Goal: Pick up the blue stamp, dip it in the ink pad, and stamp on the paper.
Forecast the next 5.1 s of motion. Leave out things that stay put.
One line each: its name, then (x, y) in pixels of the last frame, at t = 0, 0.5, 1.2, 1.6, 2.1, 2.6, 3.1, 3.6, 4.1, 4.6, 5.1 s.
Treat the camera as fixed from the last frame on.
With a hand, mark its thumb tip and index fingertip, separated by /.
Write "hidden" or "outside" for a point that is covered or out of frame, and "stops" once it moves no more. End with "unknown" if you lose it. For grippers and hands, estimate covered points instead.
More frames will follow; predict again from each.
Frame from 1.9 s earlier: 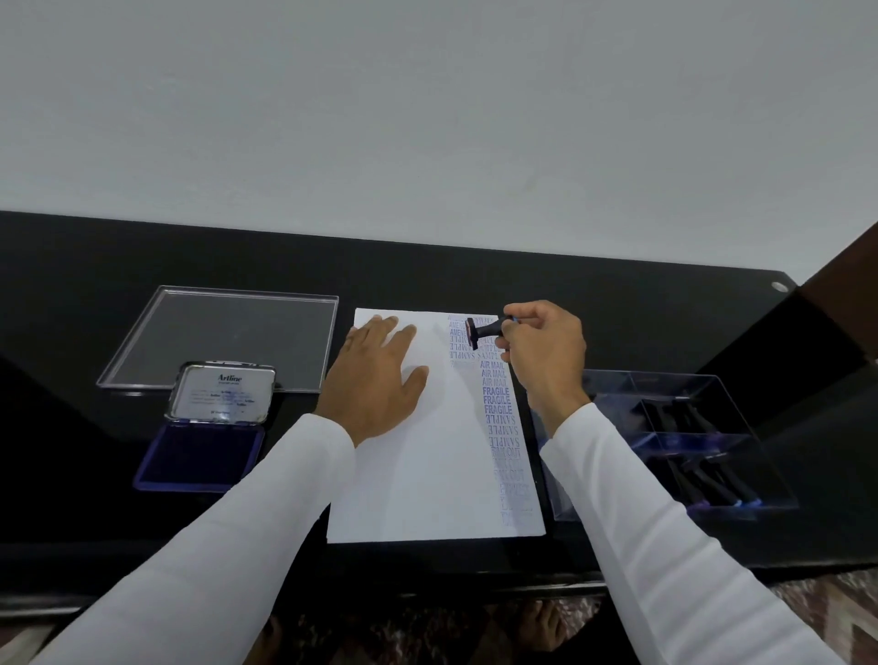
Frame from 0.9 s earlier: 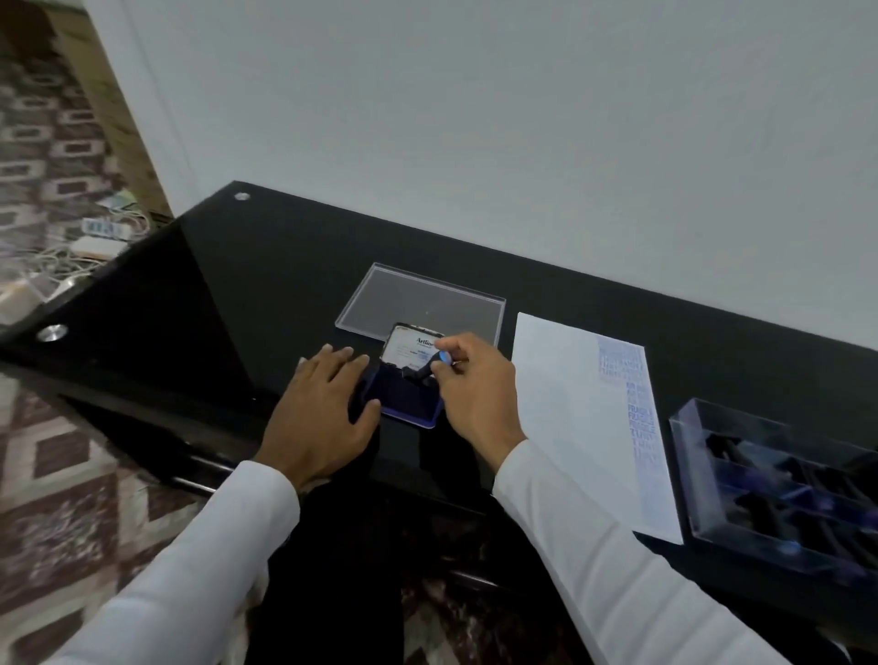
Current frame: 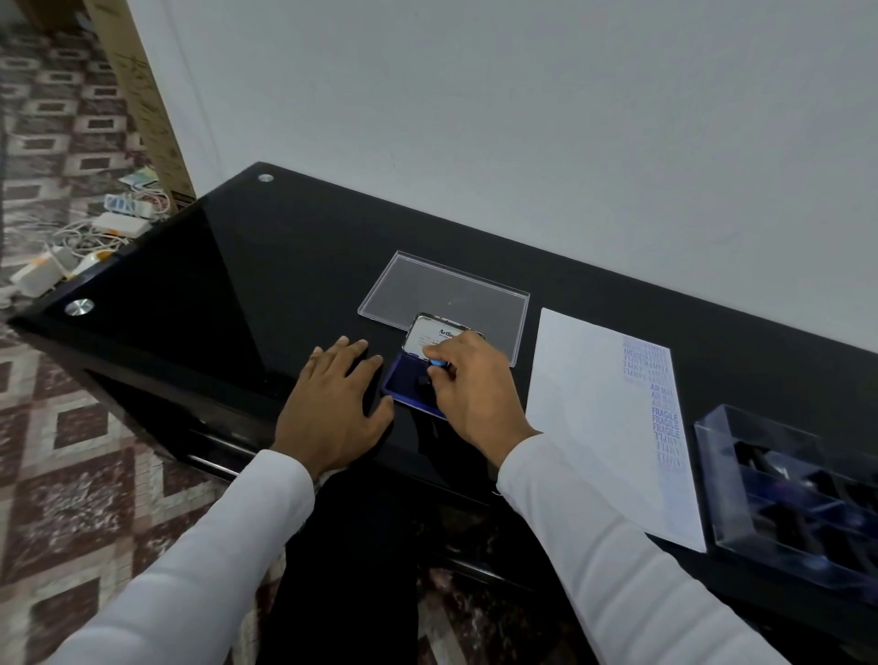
black rubber stamp with blue tip: (434, 372) (433, 370) (433, 370) (432, 369) (433, 369) (436, 371) (433, 368) (433, 369) (434, 370) (434, 370) (519, 370)
left hand: (389, 396)/(376, 357) (388, 396)/(376, 356) (389, 396)/(376, 354) (389, 397)/(376, 356) (390, 396)/(376, 355) (389, 396)/(375, 356) (390, 395)/(376, 355) (390, 395)/(377, 354) (390, 395)/(376, 353) (388, 393)/(376, 349) (471, 381)/(459, 348)
right hand: (434, 366)/(428, 348) (437, 357)/(428, 338) (434, 362)/(429, 343) (434, 358)/(428, 338) (434, 360)/(430, 339) (433, 368)/(430, 349) (435, 359)/(429, 338) (433, 364)/(431, 342) (434, 363)/(432, 342) (436, 363)/(432, 340) (519, 364)/(519, 341)

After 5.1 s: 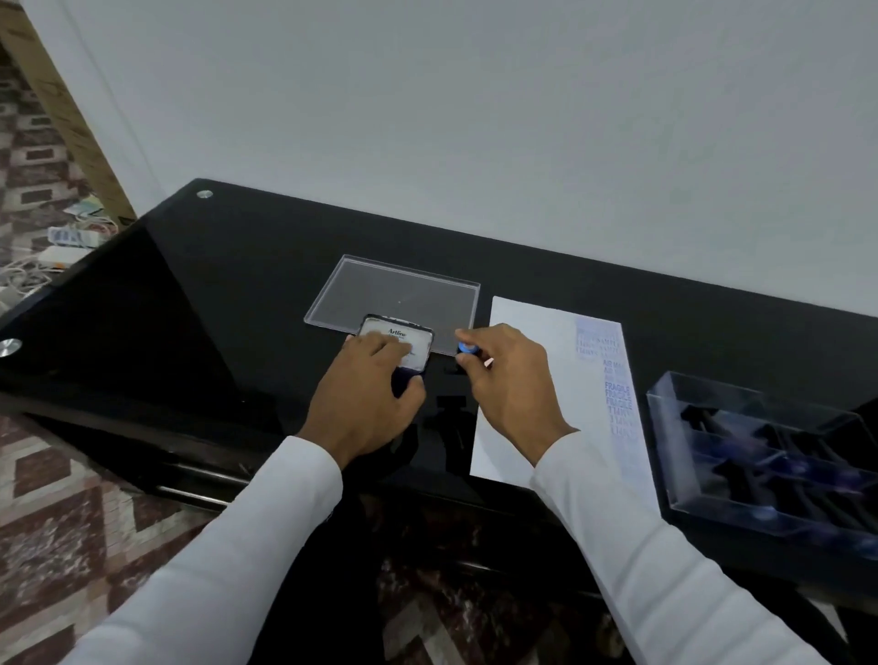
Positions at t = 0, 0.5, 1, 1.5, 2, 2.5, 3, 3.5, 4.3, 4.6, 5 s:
black rubber stamp with blue tip: (464, 361) (590, 363) (617, 355) (605, 351) stops
left hand: (418, 377)/(405, 345) (533, 382)/(523, 348) (562, 372)/(550, 339) (565, 358)/(555, 327) stops
right hand: (462, 354)/(461, 332) (596, 360)/(594, 342) (621, 348)/(619, 332) (609, 341)/(607, 327) (601, 342)/(602, 328) (602, 347)/(600, 334) (600, 346)/(599, 333) (597, 349)/(598, 339) (598, 346)/(598, 337) (599, 346)/(600, 330) (598, 352)/(599, 343)

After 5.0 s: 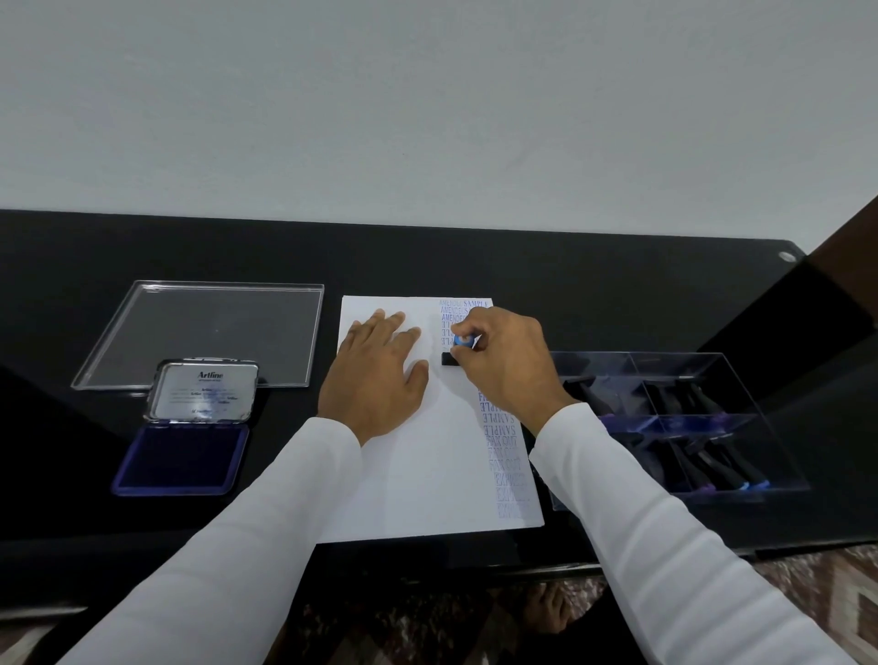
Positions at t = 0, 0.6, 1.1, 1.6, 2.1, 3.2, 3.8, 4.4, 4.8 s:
black rubber stamp with blue tip: (461, 348) (460, 345) (460, 345) (459, 346) (462, 343) (495, 318) (492, 318) (473, 322) (364, 351)
left hand: (425, 357)/(414, 322) (423, 357)/(413, 324) (425, 357)/(414, 321) (423, 357)/(413, 324) (425, 358)/(413, 322) (421, 357)/(413, 324) (421, 356)/(413, 323) (413, 356)/(399, 318) (302, 395)/(287, 355)
right hand: (456, 346)/(457, 334) (456, 338)/(457, 325) (458, 338)/(457, 321) (455, 340)/(456, 325) (462, 334)/(461, 321) (514, 303)/(515, 293) (511, 303)/(512, 293) (491, 310)/(490, 296) (381, 327)/(381, 313)

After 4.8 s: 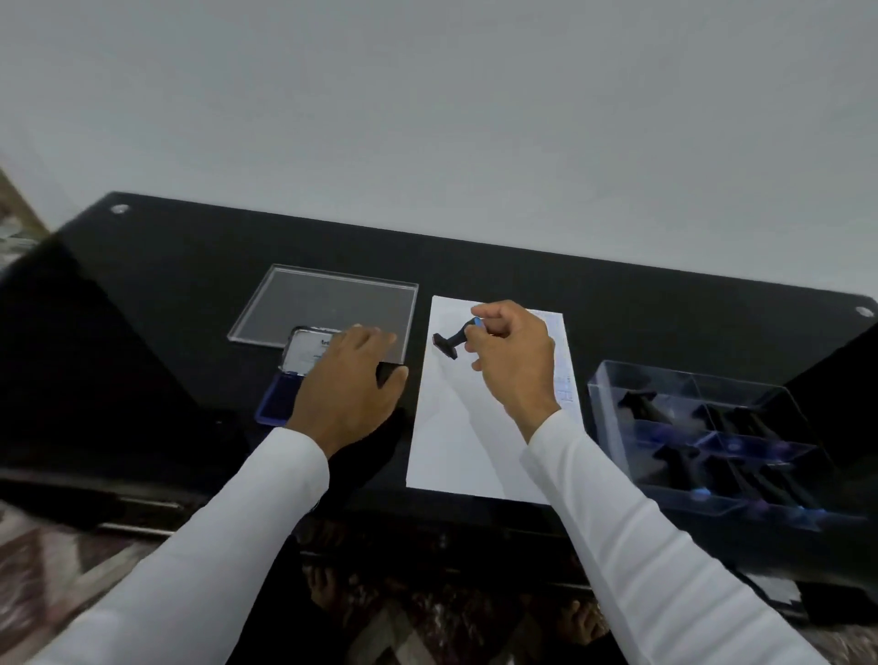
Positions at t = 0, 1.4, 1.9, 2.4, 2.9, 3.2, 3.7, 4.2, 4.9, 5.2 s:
black rubber stamp with blue tip: (457, 337) (294, 389) stops
left hand: (402, 367)/(391, 334) (258, 426)/(244, 386) stops
right hand: (474, 319)/(475, 308) (290, 384)/(287, 358) (286, 384)/(287, 359) (289, 386)/(288, 365) (289, 383)/(288, 361) (290, 392)/(291, 372) (290, 383)/(288, 359) (290, 381)/(288, 357) (288, 388)/(290, 368) (289, 380)/(287, 356)

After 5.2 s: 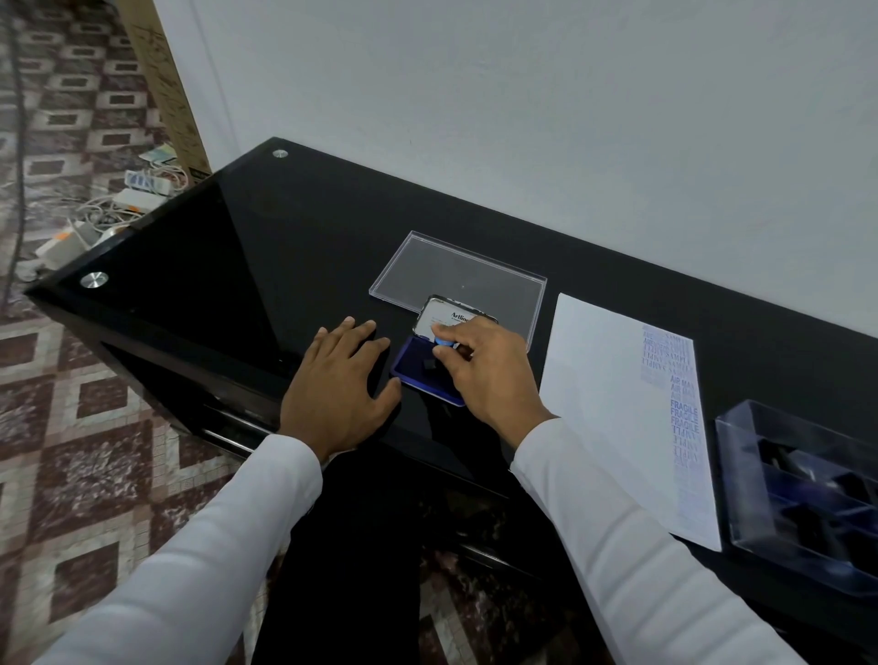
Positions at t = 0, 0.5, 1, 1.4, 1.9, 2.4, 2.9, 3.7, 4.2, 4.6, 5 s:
black rubber stamp with blue tip: (440, 352) (441, 356) (441, 353) (441, 355) (441, 355) (440, 352) (483, 347) (690, 384) (684, 372) (677, 373) (674, 376)
left hand: (398, 377)/(383, 338) (398, 377)/(383, 338) (398, 377)/(383, 337) (398, 377)/(383, 337) (398, 377)/(384, 338) (398, 377)/(384, 337) (427, 373)/(415, 328) (619, 395)/(603, 353) (635, 381)/(621, 340) (629, 374)/(615, 340) (622, 377)/(613, 341)
right hand: (441, 344)/(440, 321) (440, 352)/(441, 335) (440, 346)/(440, 323) (441, 350)/(440, 329) (440, 352)/(440, 332) (441, 347)/(440, 322) (484, 343)/(482, 319) (696, 375)/(701, 357) (691, 363)/(694, 346) (683, 363)/(684, 347) (679, 366)/(682, 350)

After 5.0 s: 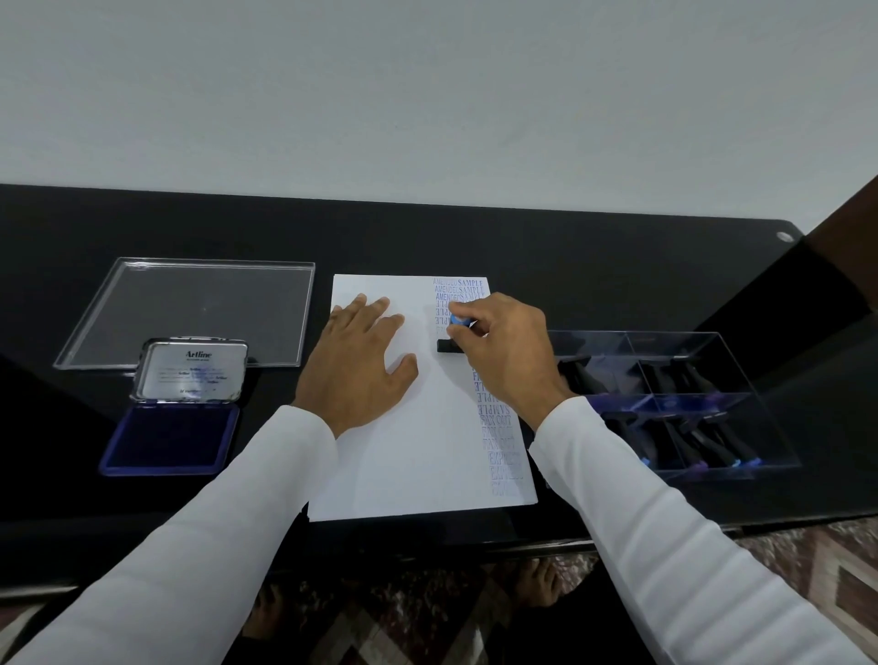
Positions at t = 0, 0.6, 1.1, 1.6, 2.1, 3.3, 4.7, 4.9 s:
right hand: (455, 322)/(456, 302) (451, 323)/(452, 305) (453, 324)/(454, 314) (452, 328)/(452, 320) (453, 319)/(452, 304) (452, 326)/(453, 316) stops

